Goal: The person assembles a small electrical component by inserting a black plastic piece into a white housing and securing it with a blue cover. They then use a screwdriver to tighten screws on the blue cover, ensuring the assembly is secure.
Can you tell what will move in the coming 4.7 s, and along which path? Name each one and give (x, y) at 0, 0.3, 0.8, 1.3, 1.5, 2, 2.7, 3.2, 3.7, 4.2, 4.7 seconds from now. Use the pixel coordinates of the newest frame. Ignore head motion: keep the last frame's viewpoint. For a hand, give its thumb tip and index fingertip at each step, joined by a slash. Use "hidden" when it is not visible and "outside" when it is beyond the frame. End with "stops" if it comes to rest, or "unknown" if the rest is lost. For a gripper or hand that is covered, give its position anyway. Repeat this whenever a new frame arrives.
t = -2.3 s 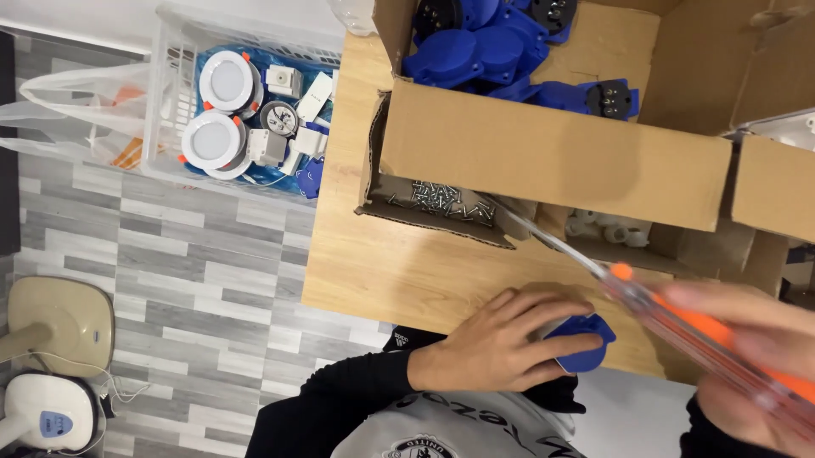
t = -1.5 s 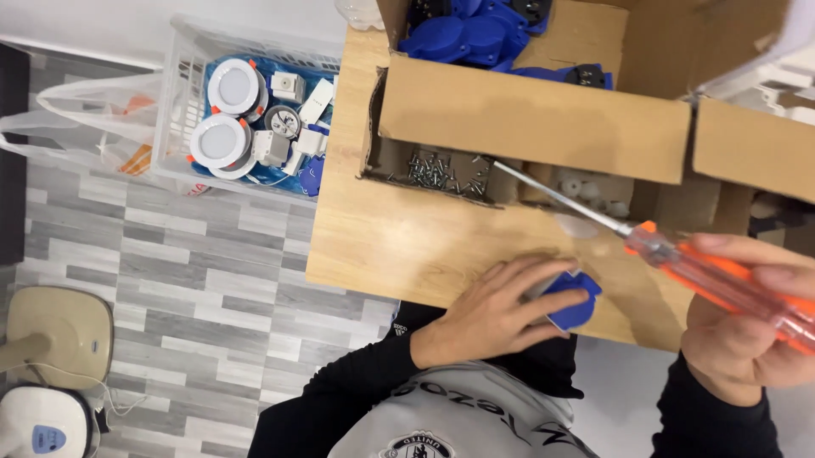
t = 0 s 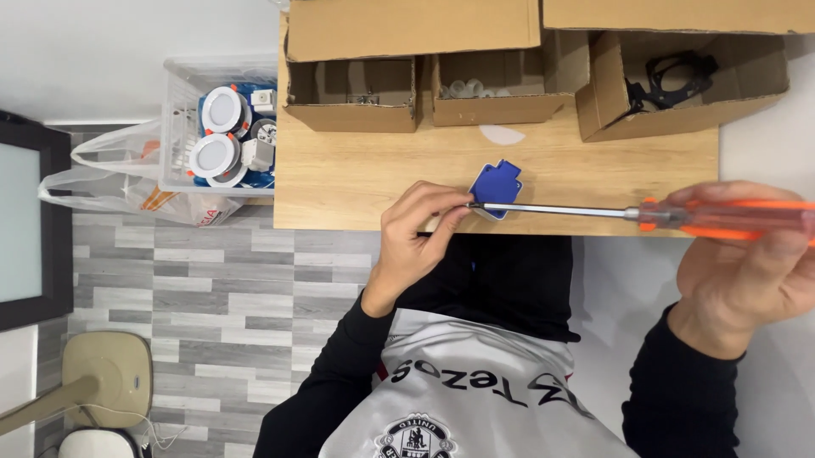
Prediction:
orange-handled screwdriver: (669, 215) (684, 221) (689, 202) (663, 181) (653, 179) (655, 183) (659, 180) (666, 181) (659, 181) (652, 191) (652, 187)
white socket housing with blue cover: (495, 188) (492, 193) (500, 202) (504, 205) stops
small silver screw: (469, 205) (499, 234) (529, 215) (539, 208) (543, 204) (536, 207) (544, 205) stops
left hand: (468, 208)/(470, 198) (485, 225)/(506, 195) (497, 228)/(516, 188) (515, 235)/(519, 188) (516, 236)/(519, 187) (517, 236)/(521, 187) (518, 238)/(522, 188) (520, 237)/(522, 188) (502, 225)/(522, 189) stops
right hand: (800, 232)/(718, 201) outside/(742, 180) (807, 203)/(726, 161) (715, 187)/(769, 97) (664, 210)/(739, 92) (577, 177)/(711, 103) (591, 195)/(710, 113) (660, 202)/(724, 116) (599, 196)/(696, 111) (602, 225)/(682, 133) (608, 216)/(691, 122)

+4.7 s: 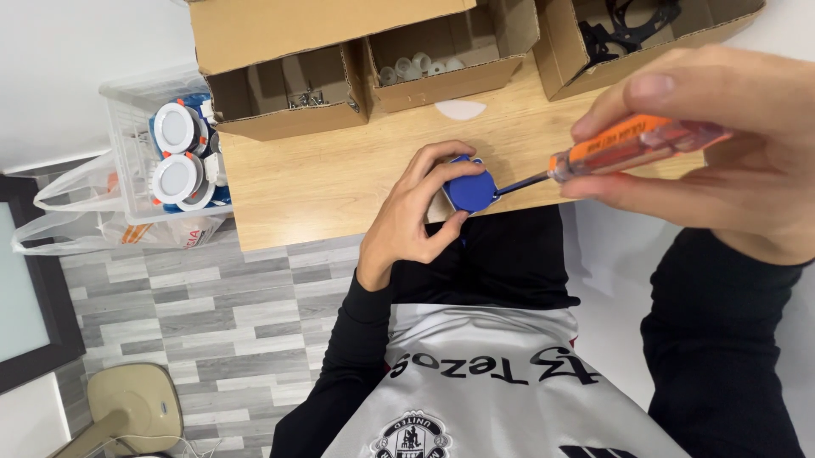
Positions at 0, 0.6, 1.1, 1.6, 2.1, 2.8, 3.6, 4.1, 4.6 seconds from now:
orange-handled screwdriver: (605, 154) (602, 167) (601, 156) (607, 166) (596, 157) (591, 151) (623, 109) (472, 46) (382, 71)
white socket housing with blue cover: (470, 187) (471, 187) (470, 189) (469, 188) (469, 188) (470, 190) (467, 184) (471, 151) (457, 151)
small silver screw: (495, 193) (498, 194) (498, 196) (499, 195) (497, 197) (497, 194) (491, 169) (486, 127) hidden
left hand: (464, 211)/(480, 169) (466, 210)/(480, 170) (459, 219)/(481, 170) (459, 219)/(481, 170) (461, 219)/(481, 170) (464, 219)/(480, 171) (478, 213)/(466, 163) (460, 176)/(455, 133) (444, 163)/(445, 129)
right hand: (566, 190)/(633, 75) (598, 193)/(600, 105) (539, 182)/(611, 94) (631, 172)/(625, 101) (537, 180)/(606, 104) (547, 181)/(612, 83) (762, 113)/(709, 55) (524, 63)/(535, 15) (406, 92)/(415, 75)

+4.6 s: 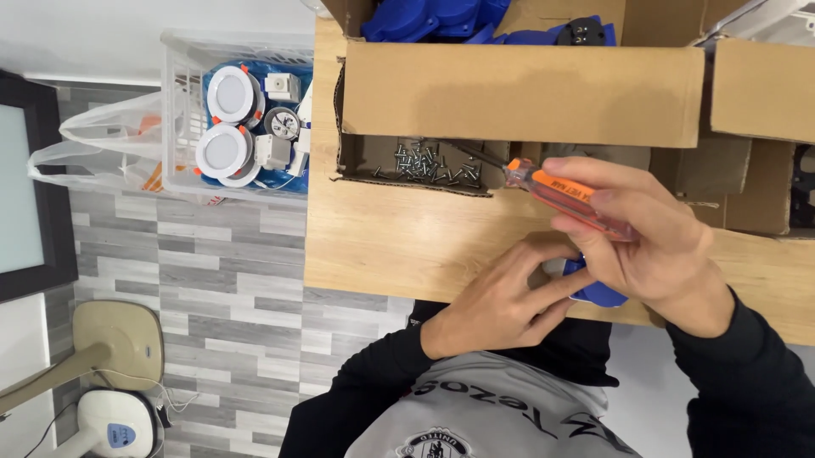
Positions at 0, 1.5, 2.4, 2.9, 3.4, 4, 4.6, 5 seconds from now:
orange-handled screwdriver: (545, 186) (726, 391) (737, 373) outside outside outside outside outside
white socket housing with blue cover: (591, 281) (607, 304) (607, 304) (607, 304) (600, 312) (599, 320) stops
small silver screw: hidden (538, 341) (545, 337) (570, 358) (659, 372) (693, 422) (693, 415) outside
left hand: (570, 287)/(597, 269) (545, 342)/(553, 337) (540, 346)/(534, 351) (595, 375)/(604, 342) (578, 335)/(621, 315) (584, 346)/(625, 304) (591, 353)/(627, 308) (590, 352)/(627, 305)
right hand: (565, 217)/(587, 209) outside outside outside outside outside (741, 379)/outside outside

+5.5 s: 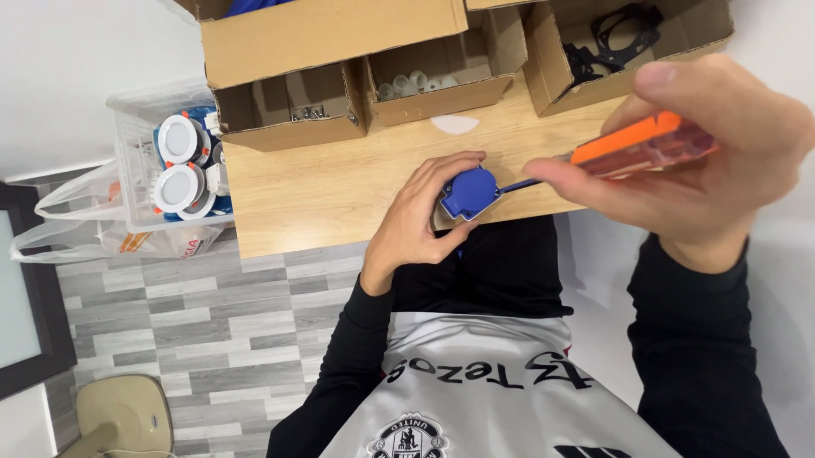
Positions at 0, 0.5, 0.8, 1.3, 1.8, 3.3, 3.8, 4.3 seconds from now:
orange-handled screwdriver: (605, 158) (604, 154) (598, 151) (599, 151) (596, 146) (571, 158) (590, 149) (638, 155)
right hand: (530, 176)/(640, 76) (615, 179)/(650, 72) (546, 180)/(629, 74) (606, 167)/(622, 74) (548, 170)/(615, 74) (529, 177)/(576, 92) (547, 176)/(597, 88) (649, 153)/(652, 113)

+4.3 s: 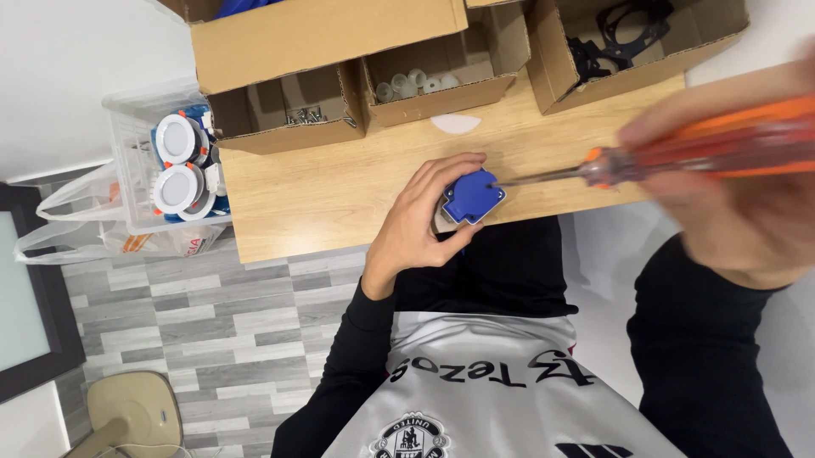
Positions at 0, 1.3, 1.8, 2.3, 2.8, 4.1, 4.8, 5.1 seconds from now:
orange-handled screwdriver: (649, 160) (385, 88) (402, 100) (412, 93) (561, 192) (587, 235) (637, 239) (659, 214)
small silver screw: (500, 196) hidden hidden hidden (495, 179) stops
small silver screw: hidden hidden hidden (268, 82) (385, 177) (422, 243) (470, 270) (490, 246)
left hand: (483, 224)/(481, 169) (441, 313)/(490, 302) unknown
right hand: (661, 159)/(664, 116) (412, 117)/(421, 76) (427, 123)/(439, 90) (446, 109)/(494, 78) (626, 200)/(673, 189) (646, 238)/(688, 218) (702, 246)/(706, 207) (758, 228)/(748, 168)

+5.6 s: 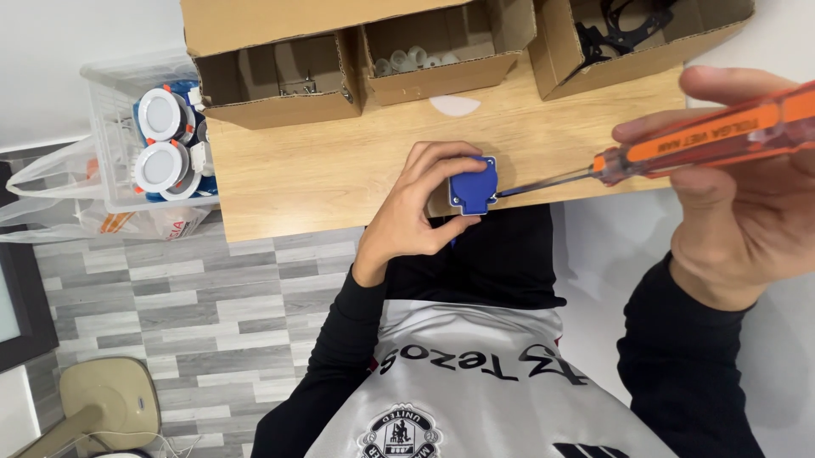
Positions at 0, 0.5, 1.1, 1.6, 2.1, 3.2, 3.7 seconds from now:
orange-handled screwdriver: (649, 154) (609, 168) (619, 194) (613, 192) (619, 183) (622, 187) (620, 175)
right hand: (692, 151)/(704, 110) (584, 183)/(597, 140) (595, 225)/(696, 132) (573, 219)/(670, 119) (591, 194)/(696, 125) (644, 182)/(621, 145) (554, 179)/(675, 100)

